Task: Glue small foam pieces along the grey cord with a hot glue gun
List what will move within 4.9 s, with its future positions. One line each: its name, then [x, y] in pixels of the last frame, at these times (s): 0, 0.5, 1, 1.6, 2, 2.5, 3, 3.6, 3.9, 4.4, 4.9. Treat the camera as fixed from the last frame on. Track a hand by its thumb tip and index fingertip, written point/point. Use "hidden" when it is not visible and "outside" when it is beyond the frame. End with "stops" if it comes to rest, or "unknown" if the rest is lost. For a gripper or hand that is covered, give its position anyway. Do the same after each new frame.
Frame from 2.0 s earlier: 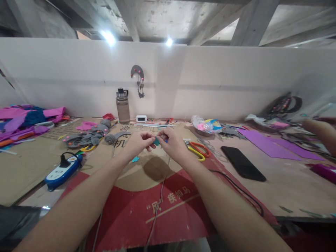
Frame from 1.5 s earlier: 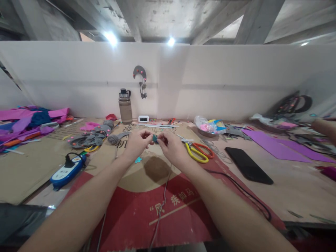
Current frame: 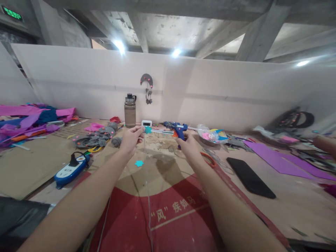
teal foam piece: [148, 130] [147, 131] [149, 133] [149, 133] [149, 133] [149, 133] [148, 131] [154, 135] [157, 137] [162, 140] [163, 142]
grey cord: [148, 185] [147, 185] [148, 186] [148, 187] [148, 187] [147, 187] [147, 188] [150, 188] [153, 191] [168, 192] [168, 193]
blue hot glue gun: [177, 128] [171, 129] [169, 131] [167, 133] [167, 132] [167, 132] [167, 139] [166, 147] stops
left hand: [146, 128]/[145, 129] [146, 130]/[144, 132] [148, 131]/[147, 132] [149, 131]/[147, 132] [149, 130]/[148, 132] [149, 130]/[148, 132] [147, 130]/[146, 131] [153, 136]/[156, 135] [157, 139]/[159, 137] [160, 139]/[161, 139] [163, 140]/[162, 140]
right hand: [177, 138]/[178, 135] [168, 140]/[167, 132] unknown

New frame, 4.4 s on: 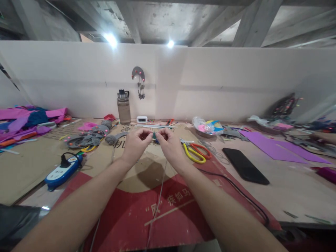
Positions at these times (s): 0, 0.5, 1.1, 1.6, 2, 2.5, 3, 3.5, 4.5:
teal foam piece: [154, 136] [155, 138] [156, 139] [157, 138] [154, 138] [154, 136] [139, 123] [142, 123] [139, 124]
grey cord: [162, 188] [162, 188] [163, 188] [163, 189] [163, 189] [162, 188] [136, 185] [141, 181] [141, 182]
blue hot glue gun: [156, 141] [156, 141] [156, 141] [156, 141] [156, 141] [156, 141] [156, 141] [157, 135] [159, 125]
left hand: [153, 135]/[154, 134] [155, 135]/[155, 135] [156, 136]/[155, 136] [156, 138]/[157, 137] [154, 134]/[154, 136] [153, 133]/[153, 135] [136, 122]/[135, 123] stops

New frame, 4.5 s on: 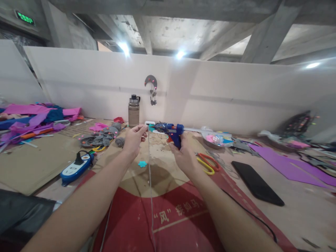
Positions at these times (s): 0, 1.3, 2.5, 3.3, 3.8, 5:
teal foam piece: [151, 129] [153, 130] [152, 130] [152, 130] [153, 128] [166, 139]
grey cord: [151, 185] [151, 187] [152, 187] [152, 188] [151, 188] [170, 191]
blue hot glue gun: [172, 131] [171, 132] [171, 132] [172, 131] [173, 142] [171, 149]
left hand: [148, 126]/[147, 128] [150, 127]/[150, 128] [150, 127]/[150, 129] [150, 127]/[149, 129] [149, 126]/[150, 127] [165, 136]/[164, 138]
right hand: [171, 142]/[172, 131] [172, 143]/[171, 131] [172, 143]/[172, 131] [172, 143]/[173, 130] [173, 149]/[175, 148] [169, 138]/[170, 142]

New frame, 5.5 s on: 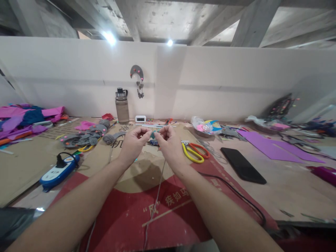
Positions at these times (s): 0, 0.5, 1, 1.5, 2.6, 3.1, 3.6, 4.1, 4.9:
teal foam piece: [153, 135] [156, 136] [154, 137] [152, 137] [120, 121] [123, 120] [136, 125] [137, 125] [138, 127]
grey cord: [160, 185] [161, 185] [160, 185] [158, 187] [154, 187] [125, 196] [139, 183] stops
blue hot glue gun: [154, 142] [154, 142] [154, 142] [154, 142] [154, 142] [154, 142] [162, 134] [155, 124] [153, 128]
left hand: [151, 131]/[152, 134] [151, 131]/[155, 133] [154, 134]/[154, 135] [151, 133]/[152, 135] [118, 118]/[118, 119] [122, 117]/[121, 119] [134, 122]/[135, 123] stops
right hand: [156, 132]/[158, 133] [159, 132]/[158, 135] [156, 133]/[156, 137] [157, 135]/[156, 134] [147, 140]/[144, 143] [165, 139]/[168, 145] [165, 142]/[166, 140] [158, 136]/[156, 129] [156, 139]/[155, 132]

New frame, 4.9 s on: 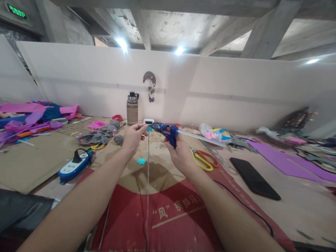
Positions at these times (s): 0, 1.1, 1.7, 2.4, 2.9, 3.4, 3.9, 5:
teal foam piece: [150, 129] [152, 130] [160, 134] [164, 137] [163, 138] [164, 140] stops
grey cord: [148, 185] [151, 187] [155, 186] [168, 188] [169, 188] [169, 189] stops
blue hot glue gun: [167, 131] hidden [165, 145] stops
left hand: [149, 125]/[148, 127] [151, 127]/[150, 129] [158, 133]/[158, 133] [164, 135]/[163, 137] [165, 136]/[162, 138] [165, 136]/[164, 137] [166, 139]/[166, 138] [164, 141]/[163, 142]

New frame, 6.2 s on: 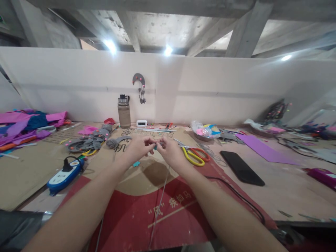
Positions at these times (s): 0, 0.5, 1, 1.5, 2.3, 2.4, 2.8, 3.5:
teal foam piece: [155, 146] [153, 142] [138, 134] [151, 139] [157, 143] [158, 143] [158, 143] hidden
grey cord: [164, 189] [163, 188] [165, 187] [164, 189] [173, 190] stops
left hand: [155, 145]/[157, 145] [152, 140]/[152, 141] [136, 131]/[136, 132] [151, 137]/[151, 137] [155, 142]/[156, 141] [155, 143]/[157, 142] [156, 144]/[159, 143] [153, 140]/[154, 140]
right hand: [158, 144]/[157, 145] [157, 142]/[157, 140] [157, 139]/[154, 142] [159, 140]/[161, 134] [159, 139]/[159, 141] [160, 138]/[159, 141] [161, 138]/[161, 145] [154, 142]/[152, 147]

